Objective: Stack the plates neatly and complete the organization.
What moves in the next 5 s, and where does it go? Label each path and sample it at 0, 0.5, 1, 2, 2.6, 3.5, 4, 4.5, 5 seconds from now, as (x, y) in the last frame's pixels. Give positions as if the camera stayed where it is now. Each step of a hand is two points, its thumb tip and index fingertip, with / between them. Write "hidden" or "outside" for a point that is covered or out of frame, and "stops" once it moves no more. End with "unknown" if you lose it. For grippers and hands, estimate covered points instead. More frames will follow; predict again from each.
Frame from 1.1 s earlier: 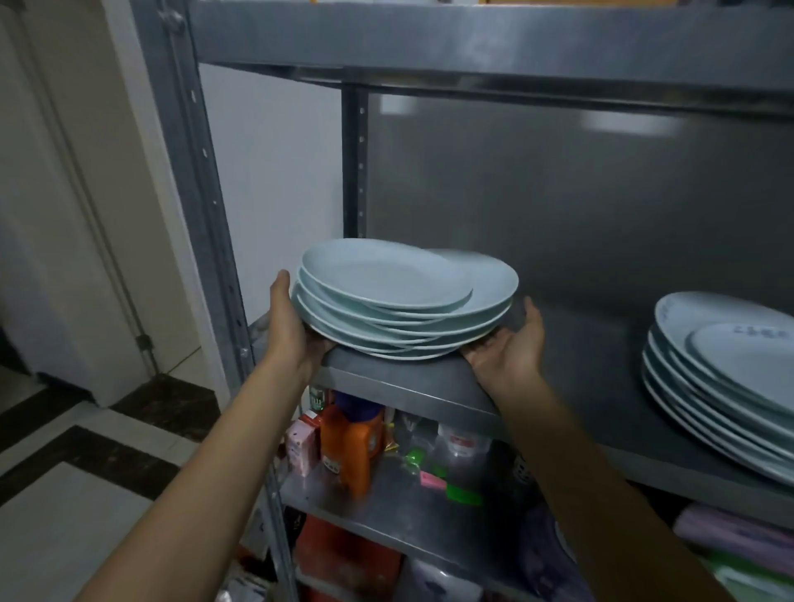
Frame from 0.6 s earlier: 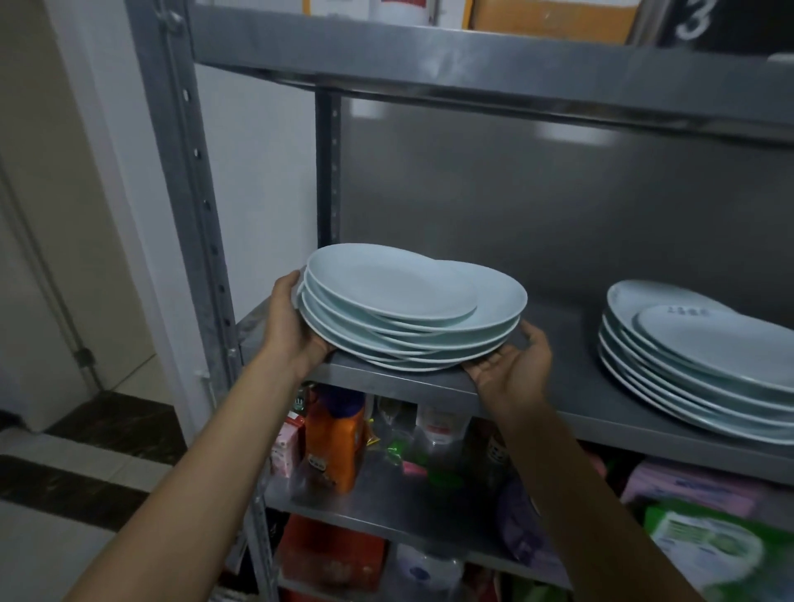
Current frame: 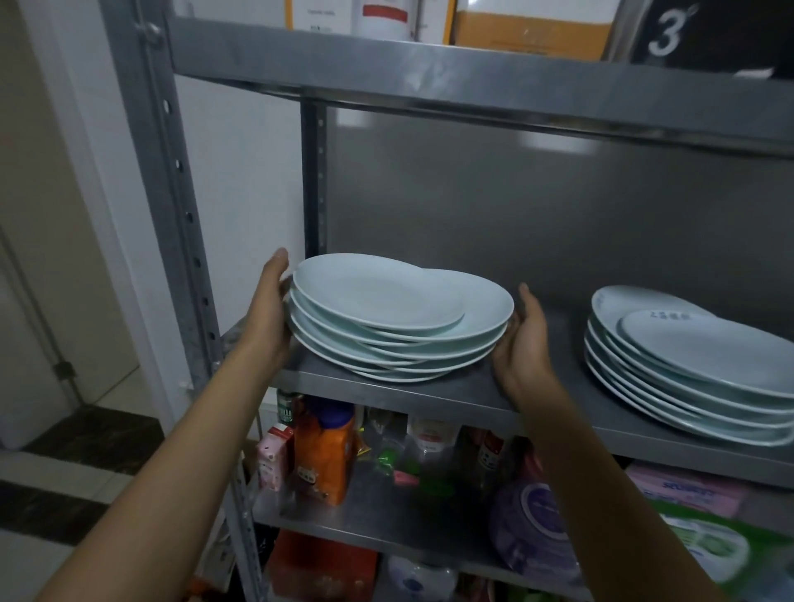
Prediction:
stack of large plain white plates: (399, 315) (402, 315) (403, 315) (408, 322) (402, 326) (399, 326) (384, 325) stops
stack of smaller white plates with lettering: (697, 364) (697, 364) (697, 364) (697, 364) (697, 364) (697, 364) (697, 364) (697, 364) outside
left hand: (289, 255)/(309, 268) (313, 255)/(320, 256) (311, 270)/(323, 260) (331, 282)/(349, 284) (333, 284)/(338, 281) (326, 269)/(327, 263) (556, 329)/(550, 291) (691, 387)/(638, 342) (669, 379)/(644, 357)
right hand: (518, 287)/(489, 292) (498, 296)/(485, 281) (492, 295)/(475, 282) (475, 301)/(464, 290) (466, 294)/(455, 297) (464, 307)/(473, 292) (634, 321)/(636, 281) outside (773, 351)/(726, 347)

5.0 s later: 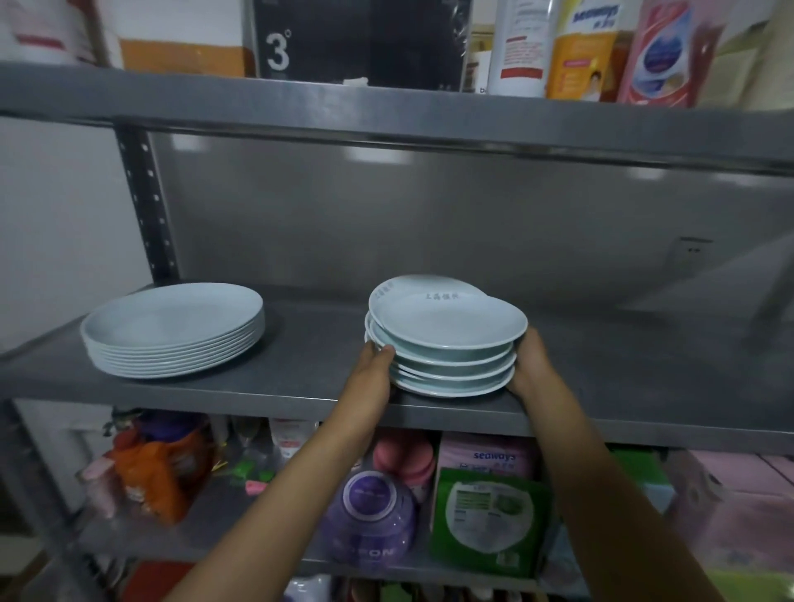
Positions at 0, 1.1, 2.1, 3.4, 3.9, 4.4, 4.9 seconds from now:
stack of smaller white plates with lettering: (445, 335) (413, 335) (407, 339) (413, 337) (404, 339) stops
left hand: (392, 347)/(394, 333) (347, 333)/(380, 337) (326, 318)/(350, 327) (332, 296)/(325, 280) (334, 306)/(340, 293) (334, 303)/(329, 295) (344, 309)/(343, 300)
right hand: (498, 315)/(478, 318) (497, 324)/(471, 361) (504, 321)/(461, 347) (496, 281)/(478, 289) (459, 309)/(445, 304) (451, 303)/(442, 304) (445, 307)/(433, 313)

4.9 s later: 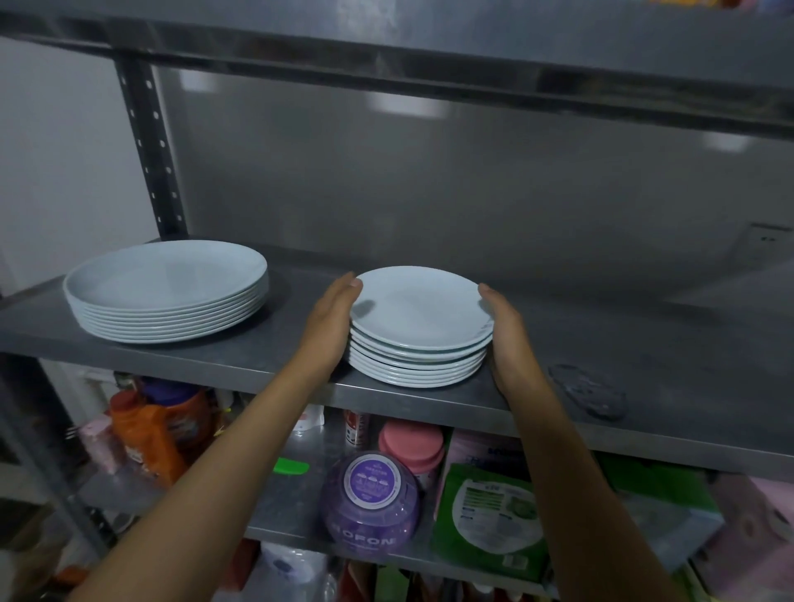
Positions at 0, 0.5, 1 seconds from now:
right hand: (473, 288)/(457, 292) (471, 302)/(466, 290) (468, 310)/(466, 294)

